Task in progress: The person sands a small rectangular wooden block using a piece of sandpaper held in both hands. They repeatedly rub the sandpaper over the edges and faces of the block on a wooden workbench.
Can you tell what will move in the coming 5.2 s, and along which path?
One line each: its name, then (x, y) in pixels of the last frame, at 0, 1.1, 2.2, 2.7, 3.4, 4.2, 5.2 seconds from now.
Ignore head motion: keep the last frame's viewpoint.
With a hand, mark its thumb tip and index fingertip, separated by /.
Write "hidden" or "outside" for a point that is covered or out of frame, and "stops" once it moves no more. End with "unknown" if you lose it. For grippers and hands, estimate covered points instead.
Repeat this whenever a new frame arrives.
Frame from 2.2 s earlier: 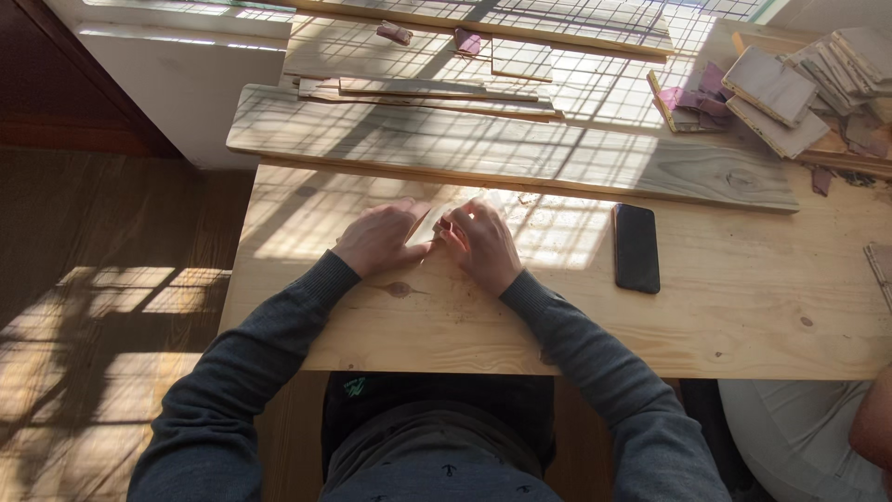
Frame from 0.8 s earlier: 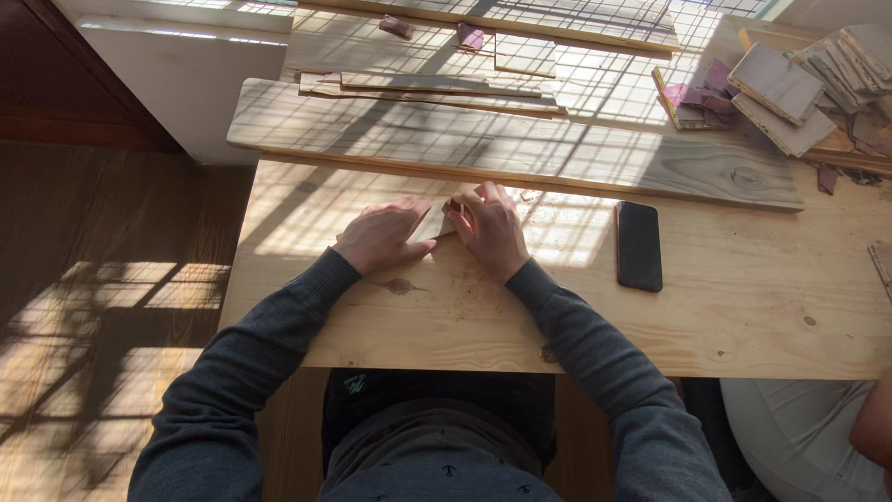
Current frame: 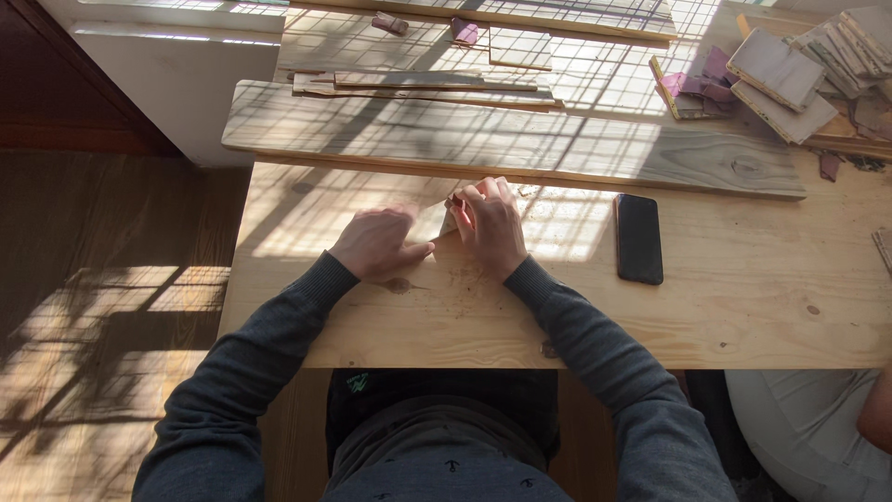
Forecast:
dark sandpaper sanding block: (456, 204) (440, 220) (445, 221) (457, 206) (455, 210) (461, 208) (470, 201)
left hand: (429, 248)/(402, 234) (442, 250)/(409, 239) (446, 249)/(421, 227) (445, 252)/(420, 230) (445, 252)/(419, 231) (438, 252)/(422, 223) (434, 245)/(421, 216)
right hand: (454, 210)/(459, 200) (440, 217)/(445, 207) (447, 221)/(448, 208) (454, 215)/(457, 201) (451, 221)/(455, 208) (457, 218)/(461, 204) (471, 206)/(476, 194)

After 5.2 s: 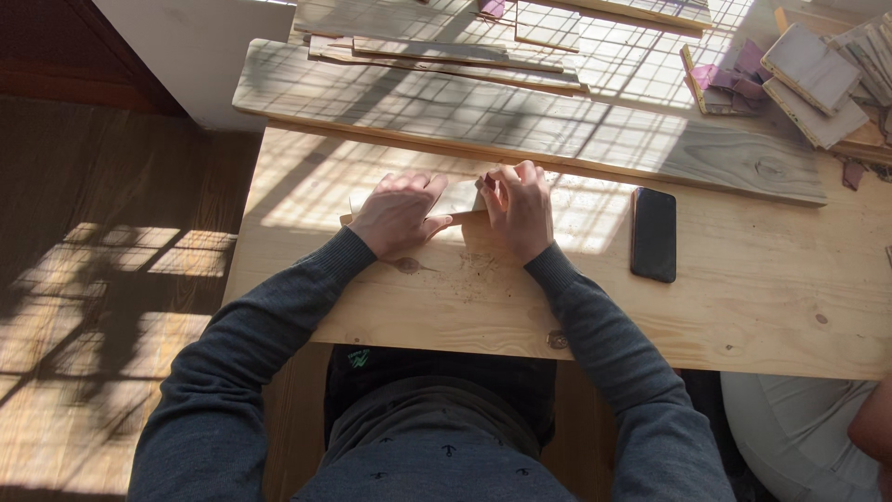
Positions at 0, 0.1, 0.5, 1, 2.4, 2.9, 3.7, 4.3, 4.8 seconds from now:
dark sandpaper sanding block: (488, 184) (474, 193) (488, 186) (478, 196) (479, 179) (464, 190) (466, 188) (458, 205) (482, 179)
right hand: (489, 189)/(495, 177) (474, 199)/(480, 183) (479, 197)/(485, 182) (482, 198)/(488, 184) (472, 191)/(475, 180) (471, 193)/(472, 184) (465, 198)/(463, 191) (457, 207)/(456, 196) (479, 190)/(477, 179)

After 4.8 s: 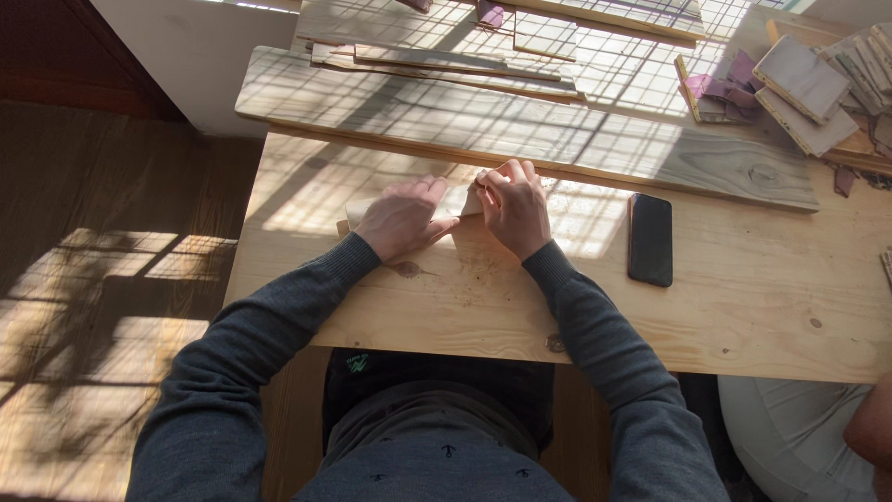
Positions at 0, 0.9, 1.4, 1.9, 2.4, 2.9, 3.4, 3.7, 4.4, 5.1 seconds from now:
dark sandpaper sanding block: (482, 183) (496, 183) (542, 161) (524, 174) (496, 184) (469, 192) (470, 191) (486, 181) stops
left hand: (454, 227)/(441, 194) (456, 228)/(437, 195) (444, 231)/(429, 199) (445, 218)/(424, 208) (447, 220)/(428, 197) (442, 219)/(432, 205) (446, 215)/(430, 203) (447, 216)/(431, 200) (457, 201)/(438, 197) (453, 232)/(415, 211)
right hand: (480, 193)/(478, 183) (499, 191)/(500, 183) (538, 164)/(544, 156) (516, 179)/(522, 169) (494, 188)/(499, 174) (472, 196)/(479, 181) (467, 199)/(470, 187) (485, 187)/(491, 174) stops

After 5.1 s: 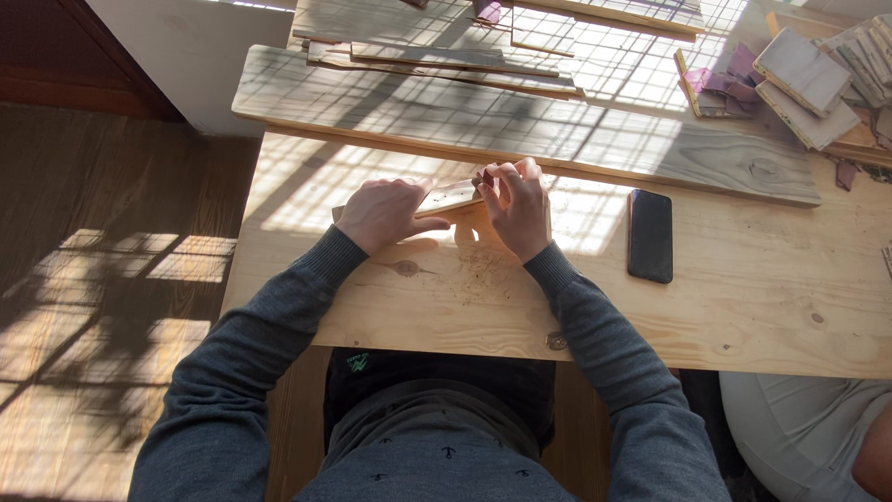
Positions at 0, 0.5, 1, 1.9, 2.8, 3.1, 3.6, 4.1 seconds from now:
dark sandpaper sanding block: (484, 180) (486, 179) (486, 179) (467, 192) (497, 175) (493, 178) (485, 183) (468, 189)
left hand: (451, 229)/(412, 209) (473, 198)/(434, 206) (466, 216)/(431, 203) (443, 218)/(432, 206) (443, 218)/(427, 206) (443, 220)/(429, 206) (444, 222)/(429, 204) (432, 223)/(421, 209)
right hand: (483, 186)/(488, 172) (482, 186)/(488, 172) (482, 186)/(488, 171) (473, 192)/(480, 180) (488, 184)/(497, 171) (484, 190)/(493, 175) (484, 188)/(495, 175) (461, 198)/(470, 181)

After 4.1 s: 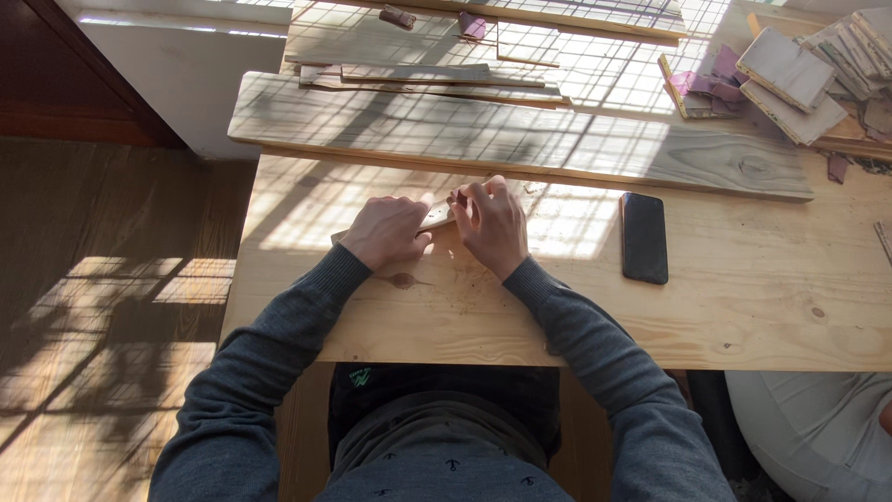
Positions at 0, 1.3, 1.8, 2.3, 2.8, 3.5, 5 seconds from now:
long pale wooden block: (425, 220) (469, 206) (472, 207) (477, 201) (491, 206) (499, 206) (507, 200)
dark sandpaper sanding block: (459, 201) (463, 194) (435, 220) (458, 201) (438, 216) (446, 208) (462, 195)
left hand: (424, 235)/(413, 222) (441, 233)/(432, 217) (431, 230)/(418, 226) (429, 237)/(414, 231) (446, 238)/(422, 234) (450, 239)/(430, 233) (448, 229)/(436, 224)
right hand: (452, 210)/(460, 193) (462, 203)/(468, 190) (431, 229)/(437, 214) (455, 209)/(463, 195) (429, 228)/(435, 212) (441, 218)/(444, 205) (446, 204)/(454, 188)

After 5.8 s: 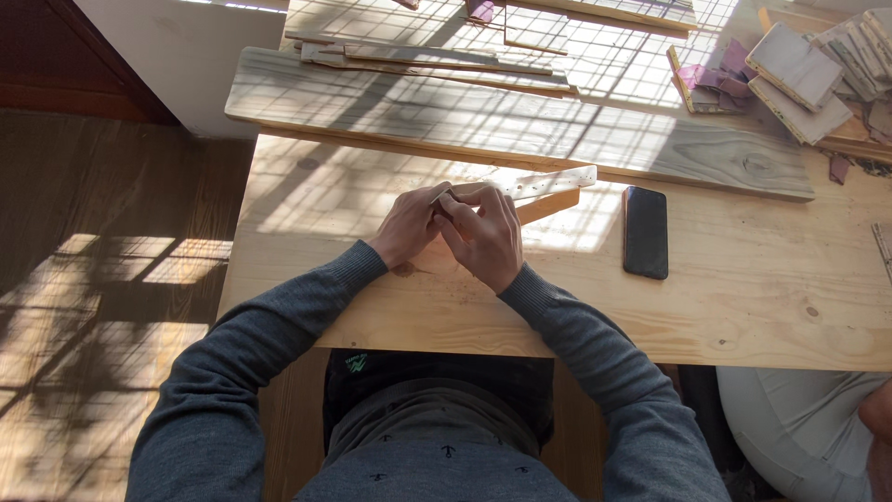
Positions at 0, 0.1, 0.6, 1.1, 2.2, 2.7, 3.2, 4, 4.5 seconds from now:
dark sandpaper sanding block: (446, 205) (455, 198) (452, 207) (458, 204) (465, 236) (466, 216) (491, 219) stops
left hand: (445, 220)/(443, 210) (453, 219)/(444, 213) (449, 216)/(445, 210) (451, 213)/(442, 216) (444, 212)/(436, 215) (454, 218)/(443, 218) (453, 188)/(439, 209) (435, 171)/(449, 223) (457, 192)/(453, 216)
right hand: (436, 216)/(442, 200) (444, 209)/(449, 193) (444, 211)/(450, 196) (447, 207)/(456, 194) (447, 223)/(459, 210) (448, 212)/(459, 198) (478, 198)/(490, 180) (470, 202)/(482, 185) (467, 206)/(479, 187)

